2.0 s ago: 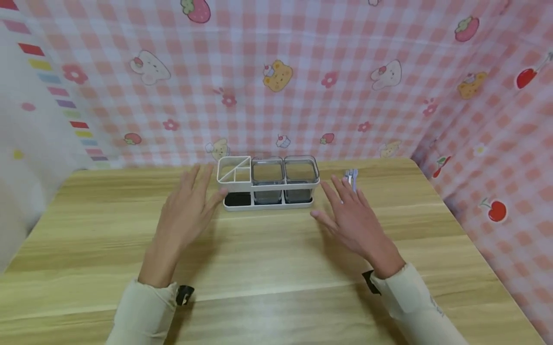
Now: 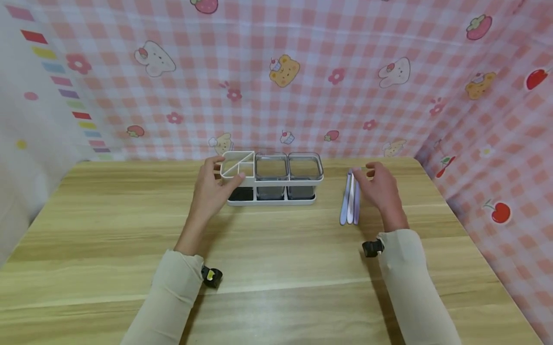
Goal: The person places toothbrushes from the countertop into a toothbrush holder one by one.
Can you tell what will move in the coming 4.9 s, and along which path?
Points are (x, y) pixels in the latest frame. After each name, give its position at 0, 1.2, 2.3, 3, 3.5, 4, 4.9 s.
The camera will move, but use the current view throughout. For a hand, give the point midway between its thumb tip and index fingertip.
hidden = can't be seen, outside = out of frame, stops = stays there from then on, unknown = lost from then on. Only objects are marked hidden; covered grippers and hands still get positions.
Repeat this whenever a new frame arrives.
purple toothbrush: (357, 198) (359, 195) (364, 194) (366, 192) (368, 167) (370, 143) (348, 129)
right hand: (356, 167) (353, 181) (355, 184) (360, 180) (368, 157) (376, 137) (365, 124)

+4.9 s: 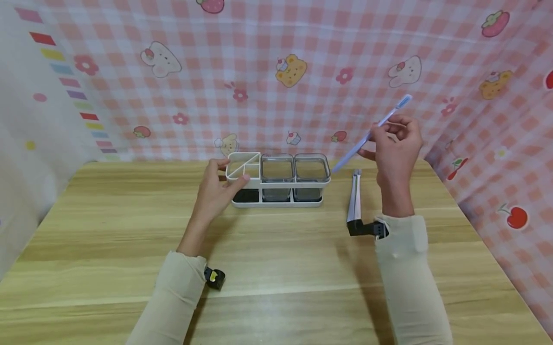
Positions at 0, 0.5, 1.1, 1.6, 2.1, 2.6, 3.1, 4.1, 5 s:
purple toothbrush: (371, 134) (355, 132) (332, 127) (309, 130) (293, 131) (283, 135) (271, 144) (261, 156) (256, 163)
right hand: (374, 125) (358, 124) (337, 120) (313, 122) (299, 124) (287, 128) (276, 136) (265, 147) (259, 158)

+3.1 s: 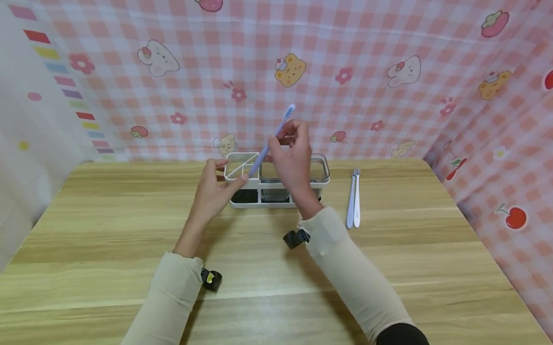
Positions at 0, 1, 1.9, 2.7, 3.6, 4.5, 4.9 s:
purple toothbrush: (270, 145) (259, 157) (255, 164) (256, 166) (257, 174) stops
right hand: (275, 136) (264, 148) (258, 159) (260, 159) (268, 159) (302, 151) (312, 149)

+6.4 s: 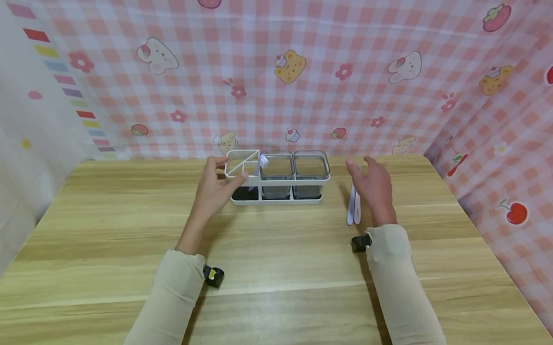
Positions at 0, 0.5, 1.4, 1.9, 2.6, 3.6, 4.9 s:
white toothbrush: (358, 201) (358, 201) (358, 201) (359, 198) (364, 197) (368, 184) (360, 159)
right hand: (353, 159) (355, 162) (355, 178) (354, 185) (357, 181) (367, 166) (365, 139)

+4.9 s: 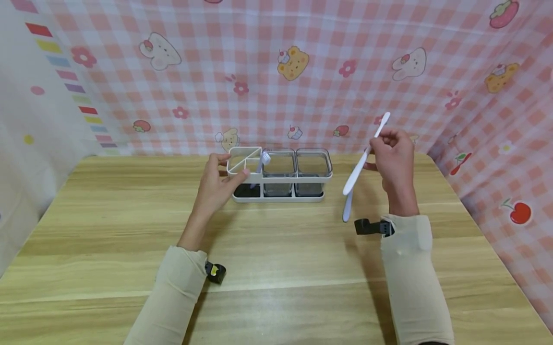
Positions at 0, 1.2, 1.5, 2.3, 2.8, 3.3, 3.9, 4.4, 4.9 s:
white toothbrush: (365, 155) (331, 135) (323, 132) (301, 124) (288, 122) (275, 129) (267, 137) (261, 145) (254, 155)
right hand: (368, 137) (335, 121) (329, 116) (307, 113) (293, 113) (280, 118) (269, 126) (263, 137) (256, 149)

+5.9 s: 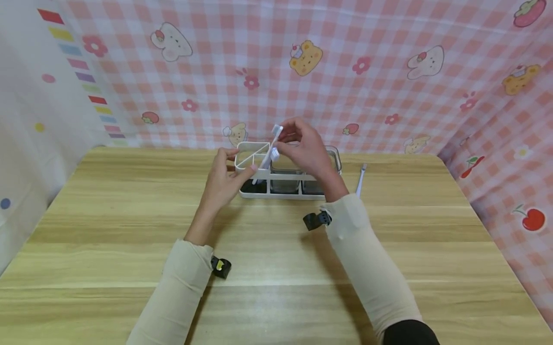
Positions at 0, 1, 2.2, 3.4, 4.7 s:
right hand: (274, 139) (298, 140) (344, 141) (355, 160) (355, 180)

